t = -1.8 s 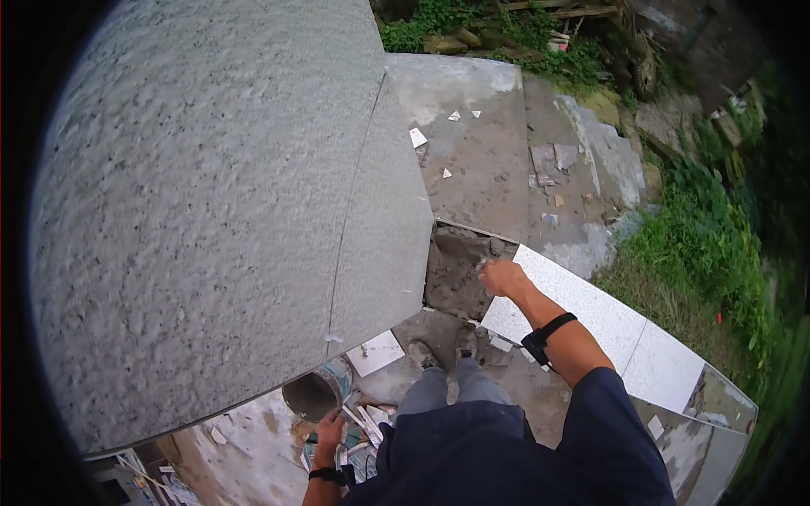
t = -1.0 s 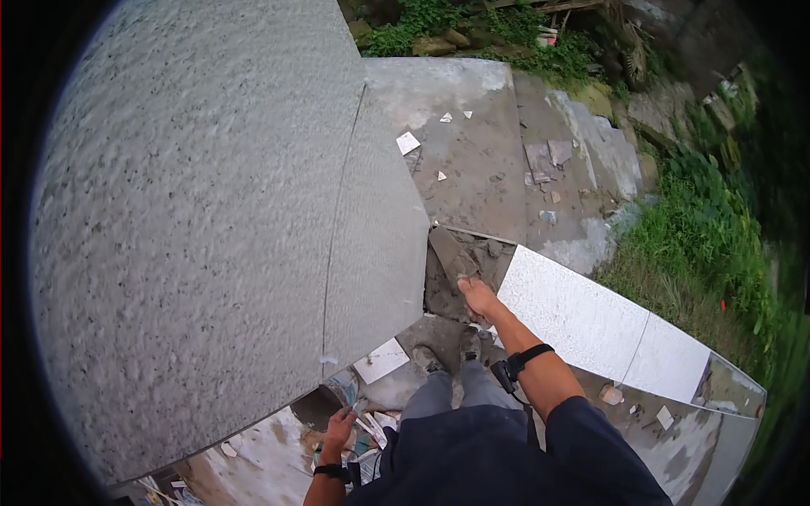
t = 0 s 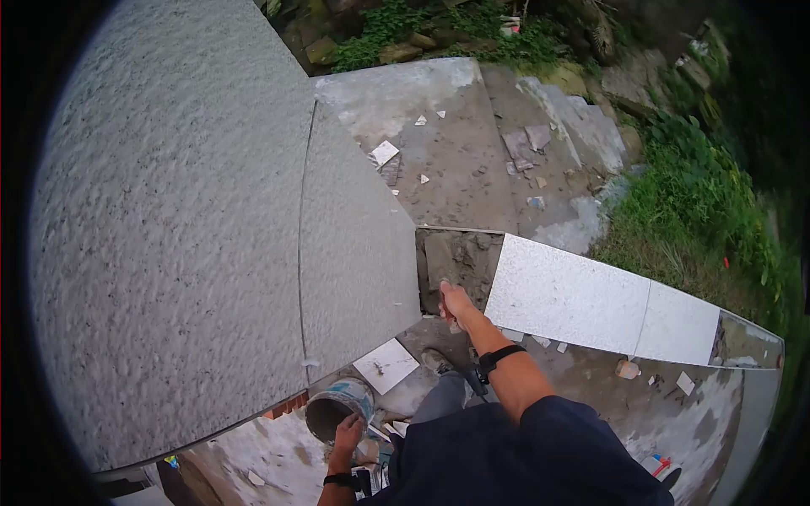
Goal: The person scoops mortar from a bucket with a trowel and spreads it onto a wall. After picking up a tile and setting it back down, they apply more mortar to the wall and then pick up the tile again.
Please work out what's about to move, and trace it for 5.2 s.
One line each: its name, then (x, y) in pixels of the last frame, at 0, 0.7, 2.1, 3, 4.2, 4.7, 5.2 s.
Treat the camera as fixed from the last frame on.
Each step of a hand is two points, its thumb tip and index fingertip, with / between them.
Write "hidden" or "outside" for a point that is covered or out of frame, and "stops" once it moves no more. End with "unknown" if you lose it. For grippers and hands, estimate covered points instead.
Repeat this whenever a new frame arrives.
red-handled metal trowel: (443, 278) (487, 288) (504, 273) (495, 270) (437, 347) (439, 348) (471, 326)
left hand: (360, 421)/(359, 416) (364, 407)/(361, 401) (369, 404)/(367, 397) (363, 408)/(362, 402) (352, 410)/(350, 403) (362, 403)/(359, 394) (353, 413)/(351, 405)
right hand: (446, 281)/(442, 294) (485, 302)/(496, 304) (509, 277)/(502, 291) (506, 270)/(493, 279) (445, 357)/(435, 362) (446, 359)/(441, 368) (489, 351)/(496, 339)

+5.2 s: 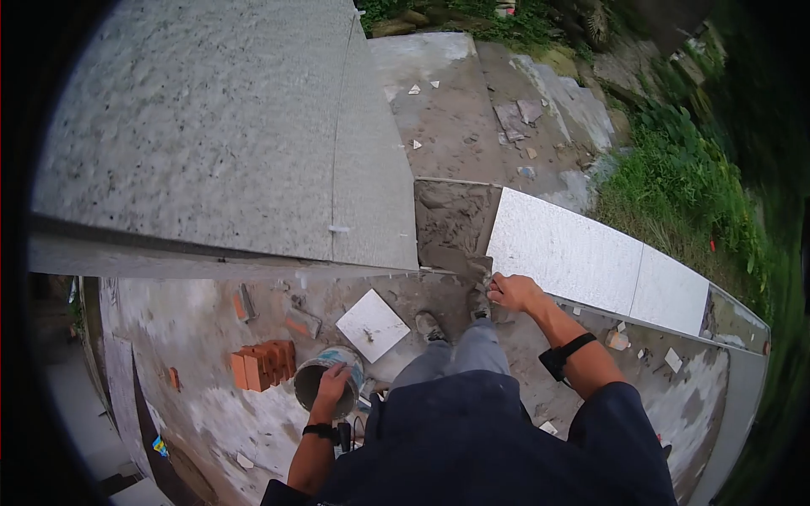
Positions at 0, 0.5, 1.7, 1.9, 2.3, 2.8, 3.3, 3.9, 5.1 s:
red-handled metal trowel: (473, 269) (486, 252) (504, 233) (508, 236) (513, 243) (499, 234) (494, 227) (488, 218) (457, 265)
left hand: (348, 370)/(346, 363) (368, 405)/(363, 401) (420, 447)/(415, 445) (416, 441)/(410, 439) (420, 444)/(414, 441) (421, 441)/(415, 439) (422, 442)/(416, 440) (417, 439)/(410, 437) (419, 451)/(415, 448)
right hand: (492, 295)/(498, 284) (507, 271)/(510, 262) (529, 241)/(528, 230) (526, 240)/(531, 235) (534, 250)/(535, 241) (527, 230)/(523, 224) (524, 218)/(519, 217) (512, 209)/(508, 207) (466, 272)/(473, 276)

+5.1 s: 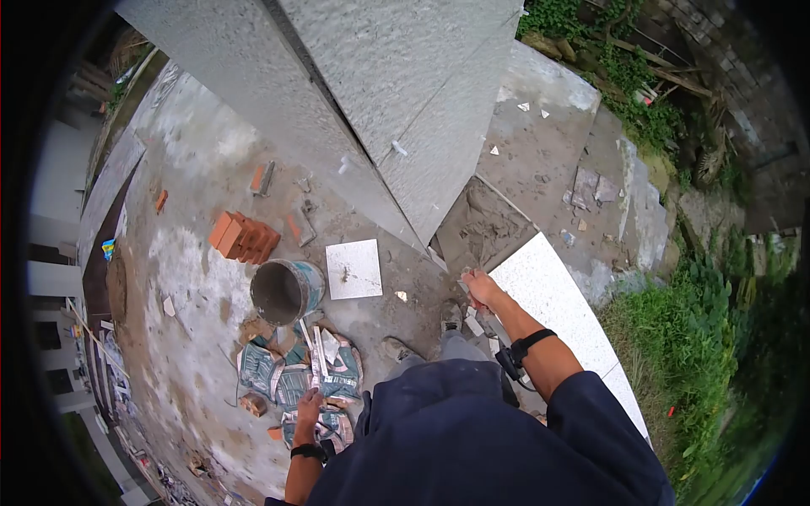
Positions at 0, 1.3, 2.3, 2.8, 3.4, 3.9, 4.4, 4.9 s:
red-handled metal trowel: (461, 264) (514, 237) (490, 225) (490, 223) (484, 224) (487, 222) (498, 219) (485, 228)
left hand: (319, 394)/(317, 389) (323, 382)/(321, 379) (308, 370)/(303, 364) (313, 376)/(307, 371) (309, 379)/(305, 373) (311, 384)/(307, 378) (314, 380)/(310, 374) (316, 379)/(312, 373)
right hand: (464, 275)/(467, 282) (525, 257)/(530, 250) (490, 237)/(492, 244) (490, 238)/(496, 244) (482, 236)/(489, 242) (488, 233)/(494, 239) (502, 227)/(503, 233) (486, 242)/(488, 248)

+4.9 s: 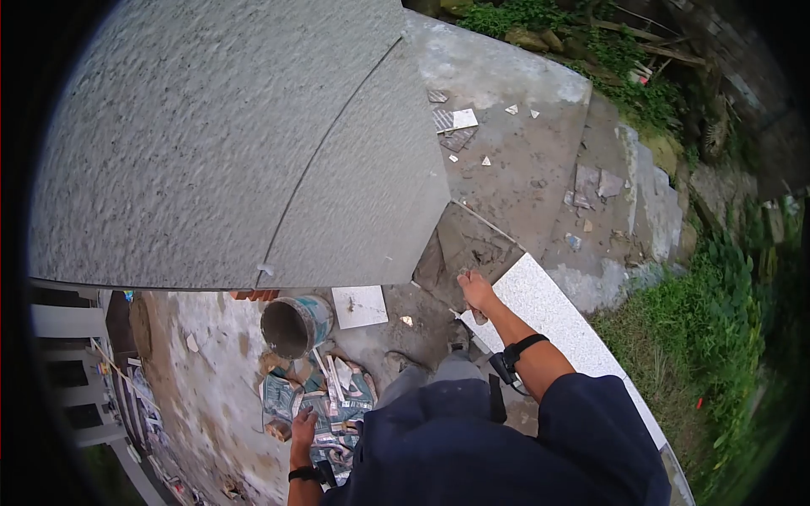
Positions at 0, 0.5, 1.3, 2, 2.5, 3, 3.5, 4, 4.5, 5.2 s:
red-handled metal trowel: (459, 262) (450, 258) (407, 313) (476, 311) (459, 309) (461, 302) (492, 267) (460, 290) (461, 302) (442, 275)
left hand: (314, 414)/(312, 408) (313, 414)/(311, 408) (290, 401)/(292, 396) (282, 387)/(283, 382) (287, 389)/(288, 383) (290, 391)/(288, 384) (292, 379)/(291, 372) (293, 354)/(294, 347) (275, 331)/(276, 323) (271, 336)/(273, 329)
right hand: (460, 277)/(466, 281) (444, 266)/(448, 273) (399, 321)/(403, 326) (471, 339)/(485, 335) (466, 335)/(476, 329) (472, 326)/(480, 318) (496, 289)/(505, 284) (453, 312)/(455, 317) (450, 313)/(444, 318) (436, 286)/(431, 294)

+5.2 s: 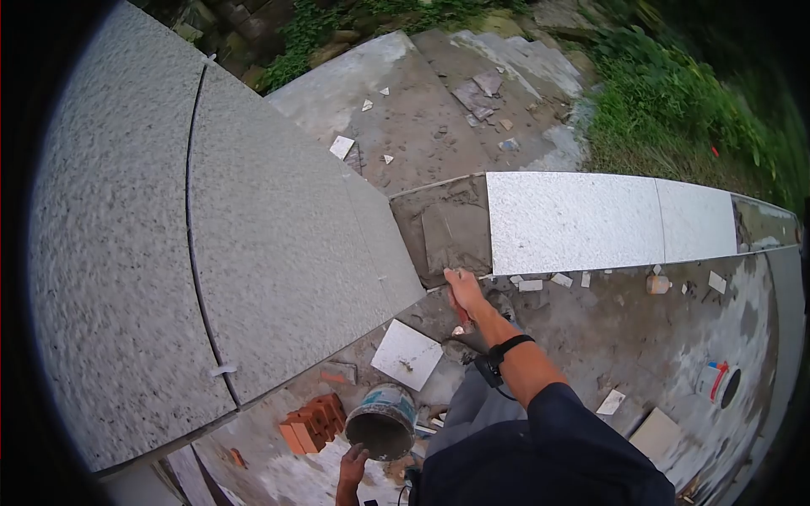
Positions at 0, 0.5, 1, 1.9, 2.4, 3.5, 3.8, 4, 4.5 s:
red-handled metal trowel: (442, 257) (475, 246) (492, 271) (452, 256) (492, 263) (409, 468) (460, 395) (516, 283) (468, 268)
left hand: (366, 451)/(363, 444) (369, 439)/(366, 432) (369, 436)/(367, 429) (386, 448)/(383, 442) (412, 455)/(406, 449) outside outside/(445, 500) (397, 494)/(393, 485) outside
right hand: (447, 270)/(451, 282) (480, 265)/(495, 263) (494, 297)/(509, 294) (450, 262)/(455, 271) (506, 294)/(518, 284) (427, 469)/(423, 460) (505, 416)/(502, 399) (542, 321)/(545, 297) (476, 284)/(483, 289)

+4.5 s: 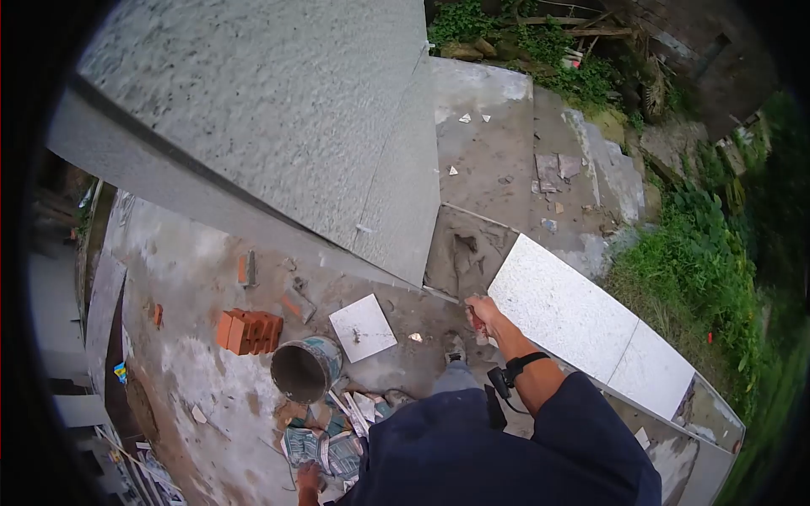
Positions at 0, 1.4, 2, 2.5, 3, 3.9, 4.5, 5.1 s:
red-handled metal trowel: (468, 287) (475, 288) (401, 391) (309, 394) (412, 393) (486, 249) (499, 267) (478, 282)
left hand: (315, 464)/(315, 459) (322, 459)/(320, 453) (330, 474)/(329, 469) outside (334, 478)/(334, 473) (368, 489)/(369, 486) (367, 477)/(364, 474) (362, 469)/(358, 465)
right hand: (466, 302)/(468, 308) (466, 314)/(476, 315) (423, 425)/(429, 416) (328, 414)/(330, 405) (433, 422)/(437, 408) (501, 268)/(503, 261) (516, 291)/(518, 284) (494, 310)/(499, 308)

